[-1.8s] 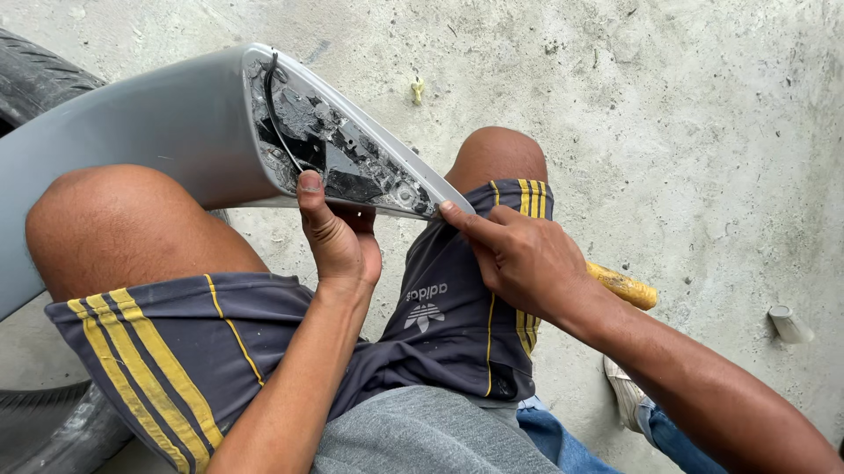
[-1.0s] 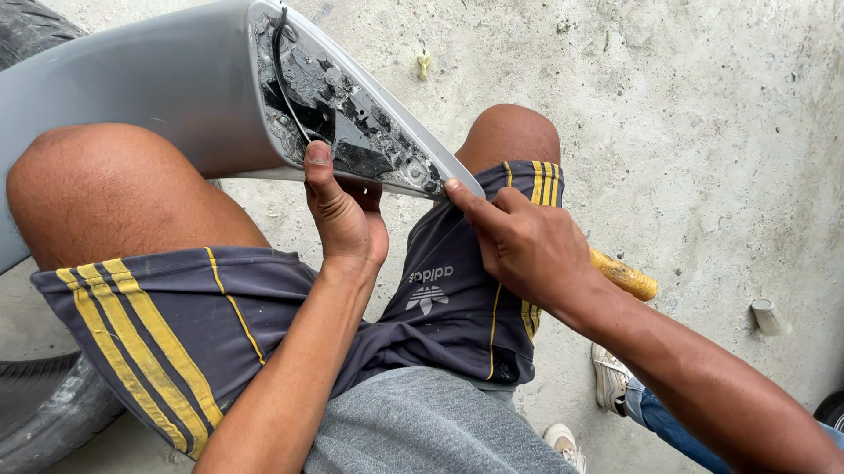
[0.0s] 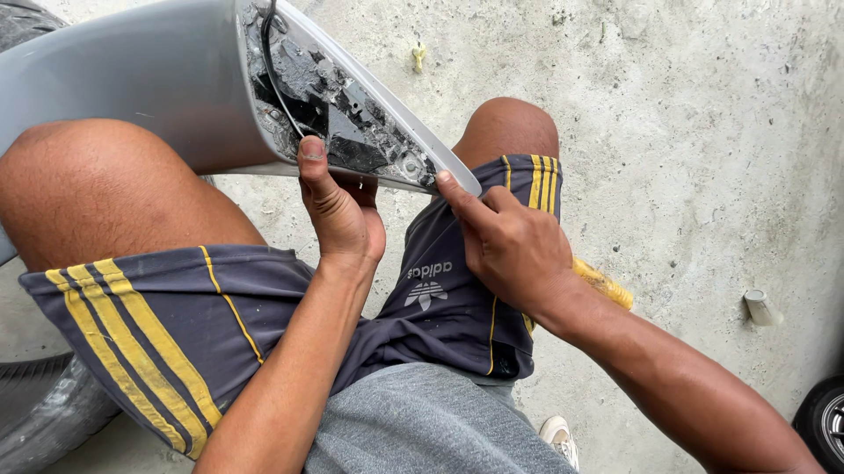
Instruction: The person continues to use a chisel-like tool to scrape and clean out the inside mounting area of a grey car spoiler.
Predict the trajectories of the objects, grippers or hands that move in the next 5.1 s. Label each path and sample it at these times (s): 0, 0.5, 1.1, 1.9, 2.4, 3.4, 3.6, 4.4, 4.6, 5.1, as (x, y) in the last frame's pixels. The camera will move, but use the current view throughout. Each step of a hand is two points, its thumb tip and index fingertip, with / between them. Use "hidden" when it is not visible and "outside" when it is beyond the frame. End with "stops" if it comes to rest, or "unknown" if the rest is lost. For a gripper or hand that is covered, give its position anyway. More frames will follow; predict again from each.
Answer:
grey car spoiler: (178, 76) (166, 80) (158, 81) (164, 76) (172, 73) (173, 74) (165, 72) (171, 79) (172, 76) (175, 71)
yellow-handled chisel: (543, 248) (509, 191) (497, 168) (532, 255) (527, 247) (520, 214) (516, 233) (497, 279) (488, 289) (491, 280)
left hand: (309, 134)/(319, 134) (307, 136)/(322, 151) (308, 137)/(315, 163) (312, 139)/(321, 154) (311, 132)/(318, 148) (311, 142)/(321, 163) (311, 141)/(321, 160) (382, 204)/(371, 213) (396, 150)/(349, 162) (365, 141)/(332, 142)
right hand: (466, 220)/(437, 190) (433, 209)/(433, 183) (449, 194)/(437, 172) (472, 229)/(447, 193) (463, 221)/(437, 184) (467, 202)/(471, 173) (465, 205)/(455, 167) (457, 241)/(445, 194) (457, 243)/(449, 182) (452, 221)/(438, 175)

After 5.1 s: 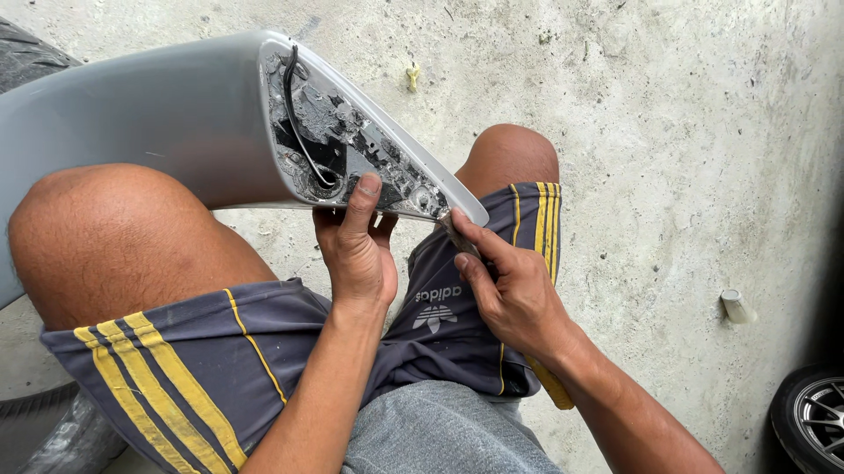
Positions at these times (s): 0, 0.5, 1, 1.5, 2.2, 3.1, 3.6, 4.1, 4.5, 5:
grey car spoiler: (191, 116) (197, 116) (199, 119) (200, 127) (172, 128) (159, 123) (159, 123) outside outside (19, 160)
yellow-handled chisel: (506, 311) (506, 308) (490, 320) (484, 318) (501, 280) (494, 311) (518, 300) (519, 271) (523, 258) (522, 255)
left hand: (381, 179)/(344, 176) (388, 175)/(346, 178) (393, 174)/(348, 176) (391, 176)/(346, 177) (385, 177)/(349, 181) (429, 280)/(410, 256) (385, 263)/(362, 249) (340, 90)/(264, 100) (338, 62)/(259, 97) (333, 57)/(274, 50)
right hand: (465, 254)/(451, 210) (455, 251)/(439, 209) (451, 251)/(444, 209) (447, 249)/(440, 204) (450, 238)/(457, 214) (451, 296)/(476, 306) (485, 297)/(473, 245) (468, 268)/(439, 218) (473, 259)/(433, 215) (470, 259)/(429, 213)

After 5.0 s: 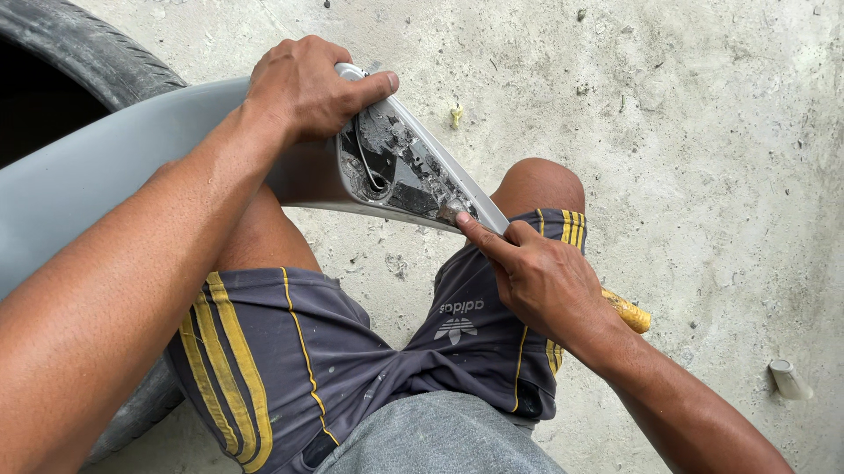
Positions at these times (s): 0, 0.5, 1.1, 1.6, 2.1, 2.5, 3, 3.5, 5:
grey car spoiler: (152, 145) (171, 133) (154, 136) (178, 127) (179, 126) (175, 122) (178, 120) (154, 124) (154, 125)
yellow-handled chisel: (543, 267) (537, 265) (545, 273) (526, 273) (507, 266) (521, 283) (512, 283) (524, 281) (511, 277)
left hand: (396, 85)/(348, 79) (374, 82)/(336, 110) (378, 75)/(333, 108) (371, 79)/(334, 109) (367, 80)/(332, 110) (365, 76)/(325, 106) (367, 84)/(329, 117) (365, 74)/(323, 99) (362, 73)/(328, 104)
right hand: (496, 268)/(461, 222) (499, 269)/(456, 224) (494, 263)/(467, 224) (482, 269)/(450, 226) (465, 258)/(431, 215) (475, 271)/(449, 227) (462, 270)/(439, 228) (475, 269)/(454, 226) (461, 267)/(439, 223)

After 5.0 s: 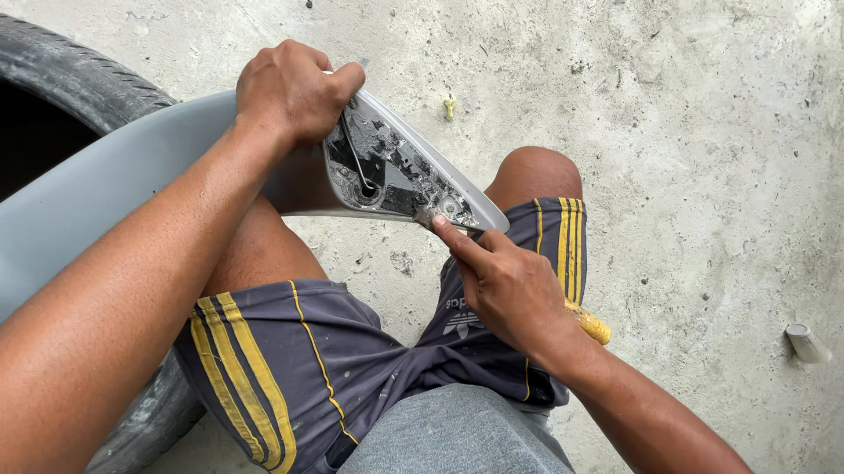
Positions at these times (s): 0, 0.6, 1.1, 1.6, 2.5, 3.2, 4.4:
yellow-handled chisel: (514, 274) (504, 258) (564, 282) (565, 279) (562, 277) (568, 278) (532, 288)
left hand: (348, 81)/(317, 116) (363, 68)/(318, 112) (432, 220)/(439, 170) (421, 208)/(433, 206) (425, 218)/(422, 196) (403, 207)/(419, 202) (442, 288)/(425, 248)
right hand: (464, 267)/(438, 226) (470, 241)/(459, 208) (559, 233)/(533, 220) (558, 230)/(533, 220) (559, 231)/(534, 217) (562, 231)/(538, 222) (510, 283)/(499, 243)

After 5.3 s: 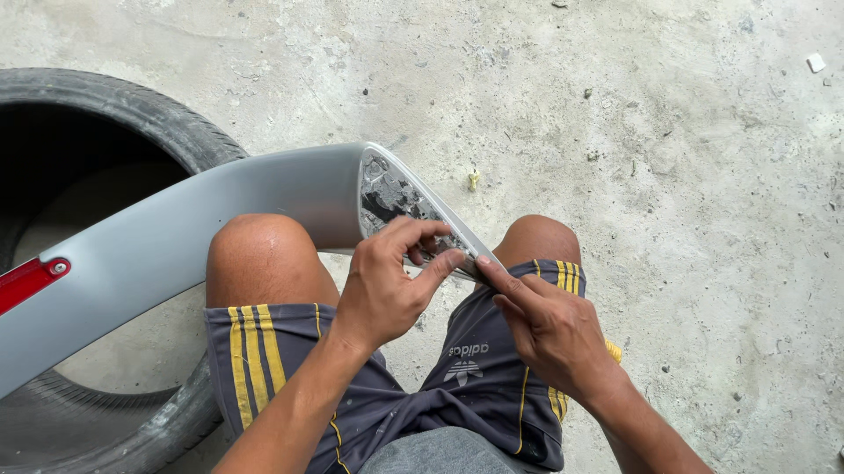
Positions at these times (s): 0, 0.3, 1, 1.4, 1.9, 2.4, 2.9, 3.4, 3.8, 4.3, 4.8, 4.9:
grey car spoiler: (218, 200) (218, 200) (211, 206) (218, 196) (231, 196) (237, 194) (227, 194) (235, 196) (235, 196) (245, 195) (274, 194) (279, 187)
yellow-handled chisel: (541, 309) (526, 321) (478, 341) (475, 338) (465, 337) (459, 333) (473, 348) (470, 352) (464, 350) (451, 349) (448, 346) (445, 338)
left hand: (463, 262)/(455, 241) (393, 209)/(388, 251) (405, 168)/(373, 159) (398, 156)/(378, 172) (403, 164)/(377, 178) (402, 161)/(374, 177) (400, 167)/(377, 182) (402, 170)/(379, 183) (404, 171)/(383, 182) (404, 170)/(384, 181) (400, 169)/(375, 184) (401, 168)/(381, 179)
right hand: (506, 308)/(485, 267) (506, 324)/(489, 283) (457, 330)/(441, 276) (450, 323)/(434, 275) (443, 320)/(428, 272) (438, 316)/(425, 267) (448, 329)/(432, 279) (448, 334)/(432, 285) (441, 329)/(423, 281) (430, 327)/(422, 275) (428, 323)/(424, 270) (426, 323)/(425, 269)

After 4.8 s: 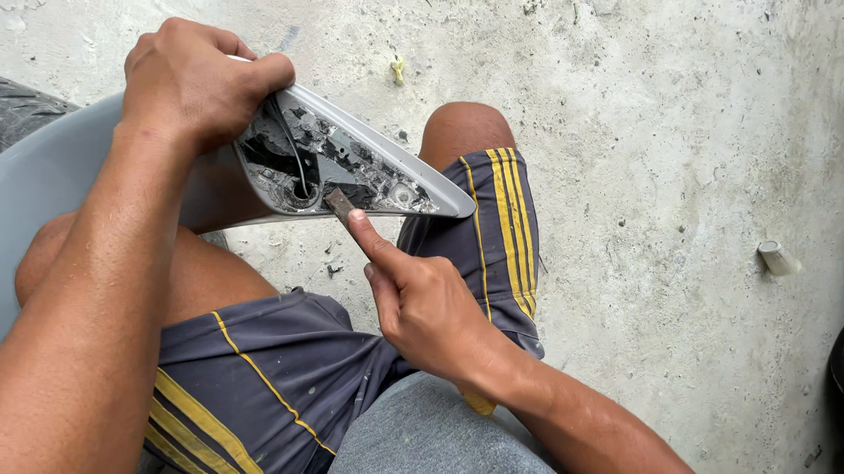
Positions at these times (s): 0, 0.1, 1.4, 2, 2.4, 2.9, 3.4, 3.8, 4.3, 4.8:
grey car spoiler: (92, 165) (98, 151) outside outside outside (37, 203) (46, 167) (38, 162) (66, 166) (73, 169)
yellow-handled chisel: (409, 300) (403, 291) (425, 265) (425, 257) (426, 256) (462, 261) (490, 235) (504, 223) (504, 210) (500, 202)
left hand: (278, 77)/(251, 109) (278, 75)/(258, 100) (137, 138)/(106, 150) (99, 134)/(100, 140) (94, 132)/(92, 143) (75, 57)/(64, 84) (309, 59)/(248, 77) (270, 57)/(260, 105) (277, 64)/(268, 98) (280, 61)/(268, 99)
right hand: (378, 279)/(353, 217) (375, 279)/(354, 215) (409, 263)/(404, 208) (414, 261)/(414, 212) (413, 259)/(418, 210) (452, 258)/(438, 201) (455, 242)/(413, 196) (458, 235)/(411, 192) (458, 230)/(400, 191) (474, 223)/(397, 193)

